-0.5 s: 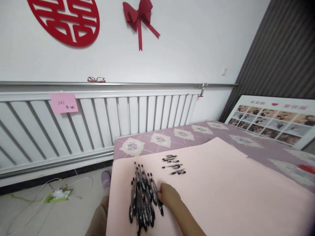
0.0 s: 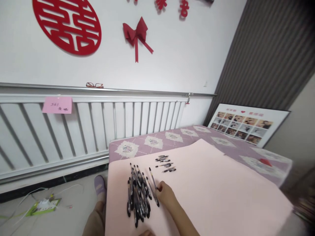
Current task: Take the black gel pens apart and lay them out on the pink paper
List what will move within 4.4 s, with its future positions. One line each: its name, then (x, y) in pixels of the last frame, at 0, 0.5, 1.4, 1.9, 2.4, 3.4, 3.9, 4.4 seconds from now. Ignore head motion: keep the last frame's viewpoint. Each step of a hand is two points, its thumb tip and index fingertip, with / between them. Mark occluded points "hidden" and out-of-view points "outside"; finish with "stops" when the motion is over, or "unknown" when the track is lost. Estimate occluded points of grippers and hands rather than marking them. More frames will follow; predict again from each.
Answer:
black gel pen: (154, 180) (157, 230) (153, 234) (118, 210) (139, 222) (146, 218) stops
left hand: (138, 216)/(140, 206) (155, 220)/(156, 217) (153, 220)/(157, 225) (121, 195)/(124, 197) (131, 199)/(137, 198) (146, 216)/(146, 213) stops
right hand: (157, 190)/(157, 190) outside outside unknown

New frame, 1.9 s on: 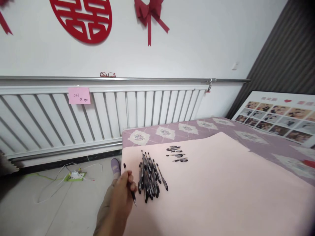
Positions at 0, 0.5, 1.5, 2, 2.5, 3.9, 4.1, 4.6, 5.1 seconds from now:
black gel pen: (130, 185) (149, 197) (155, 195) (156, 196) (156, 195) (156, 195) (156, 193) (161, 195) (173, 199)
clear pen cap with black clip: hidden hidden (183, 219) (185, 218) (185, 218) (192, 216) (194, 215) (197, 219) (198, 216)
left hand: (133, 173)/(136, 176) (142, 178)/(147, 178) (156, 194)/(155, 191) (156, 194)/(156, 191) (156, 194)/(156, 191) (156, 190)/(154, 189) (157, 190)/(155, 189) (162, 192)/(160, 191) (175, 194)/(170, 193)

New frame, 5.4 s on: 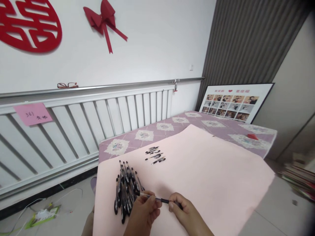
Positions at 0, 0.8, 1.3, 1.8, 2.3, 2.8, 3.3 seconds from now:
black gel pen: (154, 198) (167, 168) (164, 166) (163, 165) (161, 165) stops
clear pen cap with black clip: (179, 205) (183, 163) (177, 163) (172, 163) (167, 163) stops
left hand: (155, 194)/(152, 194) (163, 170)/(165, 171) (160, 168)/(161, 169) (159, 169)/(160, 169) (157, 168)/(159, 169) (157, 166)/(158, 167) (156, 167)/(158, 165)
right hand: (169, 201)/(172, 208) (178, 167)/(178, 169) (172, 162)/(171, 164) (173, 162)/(168, 157) (168, 166)/(163, 163) (169, 164)/(167, 165) (169, 165)/(167, 164)

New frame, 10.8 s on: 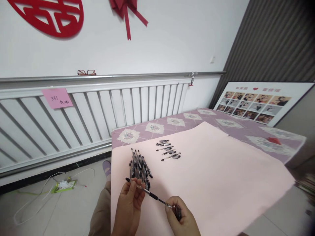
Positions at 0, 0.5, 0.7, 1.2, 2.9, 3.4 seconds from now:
black gel pen: (146, 191) (153, 192) (165, 192) (181, 176) (175, 165) (174, 164)
clear pen cap with black clip: (178, 212) (181, 208) (189, 200) hidden (177, 167) (177, 166)
left hand: (135, 182)/(135, 179) (145, 185)/(142, 184) (157, 189)/(155, 186) (178, 178)/(180, 178) unknown
right hand: (165, 205)/(167, 210) (175, 201)/(171, 201) (187, 195)/(180, 193) (195, 172)/(193, 174) (180, 167)/(176, 167) (179, 166)/(177, 168)

